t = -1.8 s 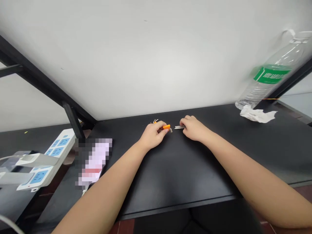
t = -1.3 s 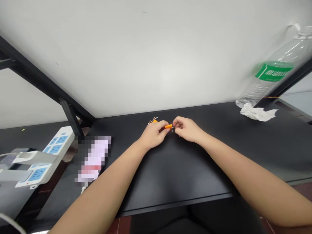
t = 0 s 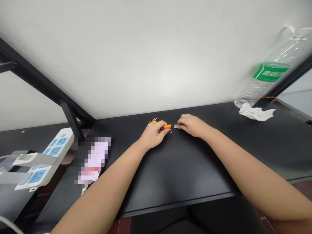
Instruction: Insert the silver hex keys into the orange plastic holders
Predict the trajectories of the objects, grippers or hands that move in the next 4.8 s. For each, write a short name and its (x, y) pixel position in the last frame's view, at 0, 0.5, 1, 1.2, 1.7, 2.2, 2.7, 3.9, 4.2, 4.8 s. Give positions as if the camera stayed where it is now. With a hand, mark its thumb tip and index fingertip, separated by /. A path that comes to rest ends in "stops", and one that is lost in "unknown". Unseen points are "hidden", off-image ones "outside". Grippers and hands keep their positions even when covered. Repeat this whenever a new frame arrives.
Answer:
right hand: (180, 126)/(180, 128) (175, 131)/(172, 130) (176, 132)/(173, 131) (182, 131)/(179, 130) (183, 130)/(180, 125) (178, 130)/(175, 129) (177, 134)/(175, 133) (183, 129)/(181, 125) (184, 129)/(179, 127) (175, 133)/(173, 132)

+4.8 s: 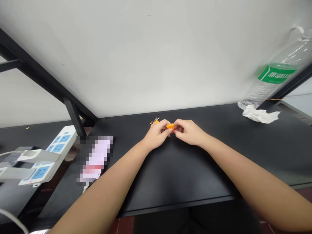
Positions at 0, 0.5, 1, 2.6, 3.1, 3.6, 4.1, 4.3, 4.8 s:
orange plastic hex key holder: (171, 127) (169, 125) (169, 126) (161, 122) (155, 118) (164, 127) (164, 125) stops
large silver hex key: hidden hidden hidden (182, 123) (182, 123) (182, 123) (185, 116) (176, 116) (172, 117)
left hand: (173, 129)/(171, 130) (169, 128)/(167, 130) (170, 129)/(169, 129) (163, 123)/(163, 122) (156, 117)/(155, 123) (165, 124)/(161, 131) (164, 122)/(161, 128) (164, 121)/(162, 127) (165, 119)/(162, 126)
right hand: (177, 132)/(176, 131) (187, 130)/(186, 131) (185, 128)/(178, 125) (109, 203)/(127, 192) (181, 125)/(179, 120) (190, 122)/(189, 124) (192, 118)/(189, 116) (184, 117)/(181, 117) (182, 117)/(178, 119)

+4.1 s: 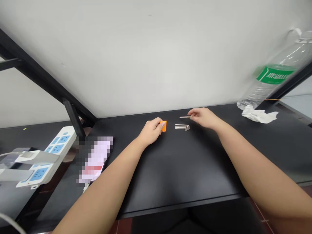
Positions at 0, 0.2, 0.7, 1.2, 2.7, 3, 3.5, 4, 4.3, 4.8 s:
orange plastic hex key holder: (164, 126) (165, 125) (164, 124) (167, 130) (171, 127) (171, 128) (170, 127) (171, 131) (171, 134) (171, 135)
large silver hex key: (186, 117) (177, 117) (173, 118) (164, 126) (167, 120) (168, 121) (167, 119) (168, 123) (168, 125) (169, 125)
silver hex key: (182, 125) (182, 125) (182, 125) hidden (183, 126) (187, 123) (175, 121) (174, 124) (174, 126) (174, 127)
left hand: (164, 123)/(162, 129) (165, 121)/(163, 128) (166, 119)/(163, 126) (170, 126)/(167, 131) (171, 128)/(169, 129) (171, 128)/(170, 129) (170, 126)/(169, 128) (172, 129)/(168, 133) (173, 132)/(170, 135) (173, 132)/(169, 136)
right hand: (192, 119)/(189, 117) (184, 117)/(182, 117) (183, 117)/(179, 120) (179, 126)/(171, 127) (191, 126)/(190, 128) (194, 129)/(193, 128) (184, 120)/(181, 124) (184, 121)/(178, 124) (184, 123)/(178, 125) (185, 123)/(179, 126)

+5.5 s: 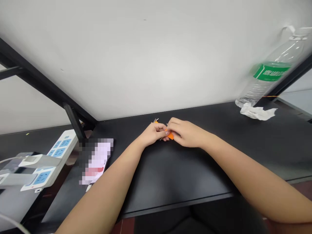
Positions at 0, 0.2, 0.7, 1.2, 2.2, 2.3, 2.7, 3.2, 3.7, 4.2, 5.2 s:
orange plastic hex key holder: (170, 136) (171, 133) (171, 132) (170, 130) (170, 131) (170, 131) (171, 130) (171, 131) (169, 129) (170, 132) (170, 130)
silver hex key: (180, 127) (180, 127) (183, 126) (180, 124) (172, 127) (172, 127) (172, 125) hidden hidden hidden hidden
silver hex key: hidden hidden (180, 128) (180, 128) (180, 127) (180, 127) (180, 127) (184, 125) (174, 125) (174, 128) (171, 127)
left hand: (172, 132)/(169, 135) (172, 131)/(171, 133) (172, 132)/(173, 130) (171, 132)/(171, 130) (172, 132)/(170, 132) (172, 132)/(169, 132) (172, 131)/(172, 131) (172, 131)/(171, 131) (171, 128)/(169, 129) (173, 132)/(171, 133) (172, 130)/(170, 130)
right hand: (173, 134)/(170, 135) (185, 123)/(183, 123) (191, 128)/(189, 128) (187, 126)/(182, 124) (175, 130)/(173, 123) (179, 124)/(177, 118) (188, 129)/(186, 129) (191, 130)/(190, 129) (181, 124)/(178, 128) (179, 127)/(177, 130) (175, 127)/(175, 129)

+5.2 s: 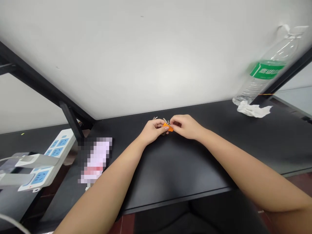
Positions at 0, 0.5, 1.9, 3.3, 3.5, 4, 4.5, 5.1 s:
right hand: (173, 125)/(173, 127) (184, 126)/(182, 128) (180, 122)/(177, 126) (183, 127)/(182, 130) (184, 128)/(182, 130) (182, 123)/(179, 125) (179, 121)/(176, 125) (181, 124)/(176, 129)

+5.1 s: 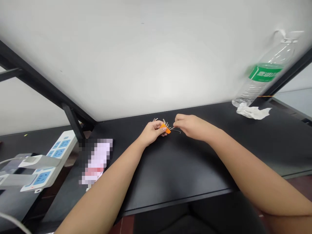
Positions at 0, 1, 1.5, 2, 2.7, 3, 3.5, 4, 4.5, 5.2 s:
orange plastic hex key holder: (166, 129) (164, 125) (163, 124) (164, 124) (165, 126) (165, 126) (163, 125) (164, 126) (161, 123) (162, 124)
tiny silver hex key: (176, 131) (173, 129) (176, 136) (174, 133) (172, 128) (172, 126) (171, 124) (169, 128) hidden hidden
left hand: (169, 128)/(167, 130) (168, 124)/(164, 125) (168, 126)/(162, 123) (168, 127)/(164, 124) (168, 129)/(167, 125) (168, 128)/(166, 123) (169, 130)/(165, 122) (170, 131)/(168, 123) (167, 127)/(164, 113) (167, 128)/(162, 111)
right hand: (180, 127)/(176, 131) (175, 128)/(173, 129) (182, 132)/(182, 132) (182, 137)/(182, 138) (180, 130)/(179, 132) (171, 125)/(173, 126) (171, 118)/(175, 121) (167, 123)/(170, 126) (169, 124)/(164, 123) (170, 125)/(165, 125)

